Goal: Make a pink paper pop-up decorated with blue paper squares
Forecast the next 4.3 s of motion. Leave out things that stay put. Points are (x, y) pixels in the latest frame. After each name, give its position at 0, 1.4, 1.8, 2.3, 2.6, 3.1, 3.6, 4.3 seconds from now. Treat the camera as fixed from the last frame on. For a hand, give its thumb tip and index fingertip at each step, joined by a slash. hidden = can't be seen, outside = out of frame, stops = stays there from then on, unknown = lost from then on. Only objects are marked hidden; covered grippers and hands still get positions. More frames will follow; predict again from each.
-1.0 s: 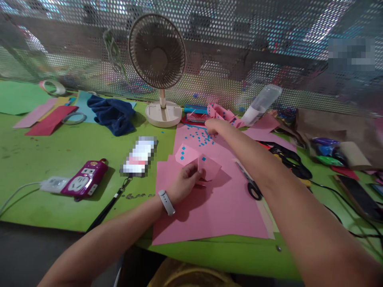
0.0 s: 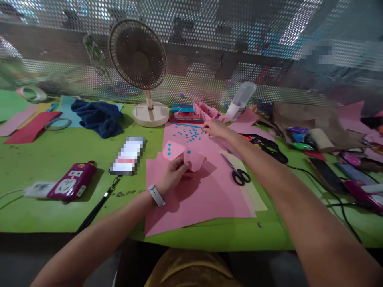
small blue paper square: hidden hidden (207, 141) hidden hidden hidden hidden (194, 164)
right hand: (205, 130)/(204, 132) (192, 130)/(194, 129) (207, 139)/(206, 143) (196, 162)/(194, 163) (196, 163)/(195, 164) (197, 164)/(195, 165) (199, 164)/(194, 164) (197, 164)/(199, 154)

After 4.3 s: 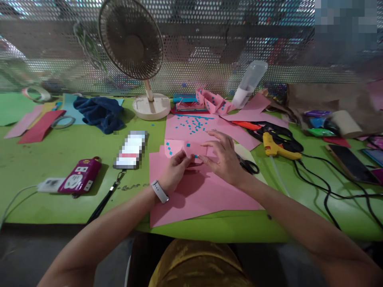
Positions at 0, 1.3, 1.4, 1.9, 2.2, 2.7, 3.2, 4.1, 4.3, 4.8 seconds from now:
left hand: (198, 155)/(195, 155) (200, 158)/(199, 158) (199, 158)/(199, 157) (200, 159)/(201, 157) (202, 161)/(204, 156) (201, 158)/(199, 161) (199, 156)/(195, 161) (200, 160)/(191, 167) stops
right hand: (200, 156)/(201, 145) (201, 154)/(200, 143) (202, 152)/(201, 141) (200, 154)/(198, 147) (201, 154)/(198, 149) (199, 155)/(197, 152) (205, 153)/(204, 155) (202, 156)/(200, 158) stops

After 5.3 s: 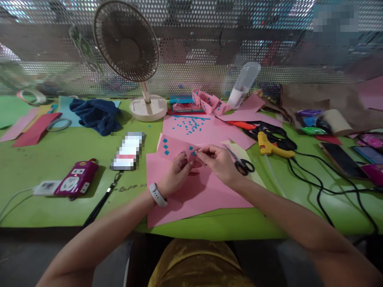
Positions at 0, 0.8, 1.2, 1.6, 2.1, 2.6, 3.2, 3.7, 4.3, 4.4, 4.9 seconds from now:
small blue paper square: (195, 154) (192, 154) (191, 154) (190, 154) (190, 155) hidden hidden hidden (186, 151) stops
left hand: (198, 161)/(195, 161) (197, 160)/(195, 161) (195, 157)/(191, 163) (194, 157)/(187, 164) (194, 157)/(191, 163) (192, 156)/(186, 167) (191, 154)/(186, 167) (190, 156)/(180, 170) (194, 156)/(191, 155) (194, 156)/(191, 155) (193, 154)/(188, 154)
right hand: (196, 154)/(197, 155) (194, 154)/(195, 156) (194, 155)/(194, 156) (195, 155)/(196, 157) (199, 149)/(199, 151) (197, 153)/(198, 155) (198, 152)/(198, 154) (210, 133)/(212, 144) (290, 90)/(288, 108) unknown

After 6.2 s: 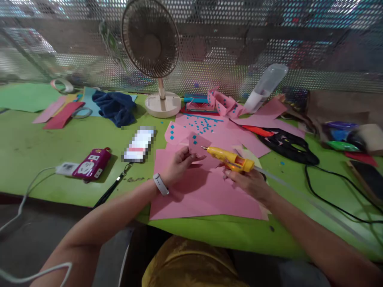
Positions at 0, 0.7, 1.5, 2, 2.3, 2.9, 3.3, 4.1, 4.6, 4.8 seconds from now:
yellow hot glue gun: (231, 160) (226, 163) (226, 163) (226, 164) (226, 164) (226, 165) (252, 158) (290, 160) (284, 157) (284, 157)
right hand: (224, 170)/(220, 165) (220, 174)/(216, 169) (222, 176)/(216, 172) (221, 175)/(217, 171) (221, 175)/(217, 171) (221, 175)/(218, 170) (235, 166)/(233, 161) (290, 158)/(285, 150) (212, 129)/(211, 127) (209, 130)/(208, 128)

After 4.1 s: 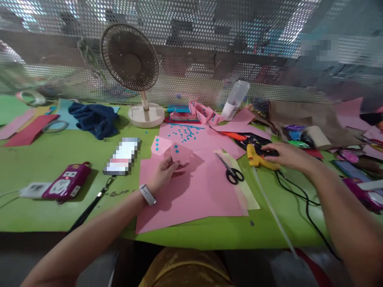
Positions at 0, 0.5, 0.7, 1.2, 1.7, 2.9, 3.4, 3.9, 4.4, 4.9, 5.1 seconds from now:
small blue paper square: hidden hidden hidden hidden (195, 137) hidden hidden hidden (180, 160) stops
right hand: (261, 158)/(257, 151) (194, 136)/(194, 135) (192, 137)/(192, 136) (193, 134)/(189, 136) (193, 135)/(193, 137) (185, 158)/(184, 160) (184, 158)/(183, 160) (184, 159)/(181, 161) (183, 160)/(181, 162) (187, 153)/(187, 149) (185, 157)/(186, 147)

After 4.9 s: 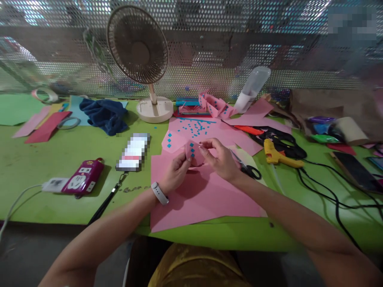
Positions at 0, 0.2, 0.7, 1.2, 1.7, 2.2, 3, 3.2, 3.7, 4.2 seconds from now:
folded pink paper strip: (187, 147) (187, 147) (188, 148) (186, 148) (183, 150) (182, 150) (195, 145) (196, 148) (188, 147) (189, 148)
small blue paper square: (192, 151) (192, 151) (193, 152) (191, 154) (189, 155) (189, 156) (206, 146) (206, 148) (201, 148) (202, 147)
small blue paper square: (193, 157) (193, 157) (193, 157) (191, 158) (189, 160) (189, 161) (209, 151) (209, 152) (214, 170) (218, 189)
left hand: (196, 157)/(195, 162) (197, 158)/(197, 161) (198, 159)/(197, 160) (197, 159)/(194, 164) (179, 146)/(189, 163) (189, 153)/(186, 164) (168, 135)/(173, 131) (179, 142)/(182, 145) stops
right hand: (201, 150)/(201, 145) (198, 154)/(199, 143) (200, 157)/(198, 145) (199, 158)/(196, 148) (198, 157)/(194, 150) (196, 156)/(194, 151) (212, 139)/(208, 138) (210, 140)/(205, 139) (224, 118)/(221, 117) (264, 118)/(259, 112)

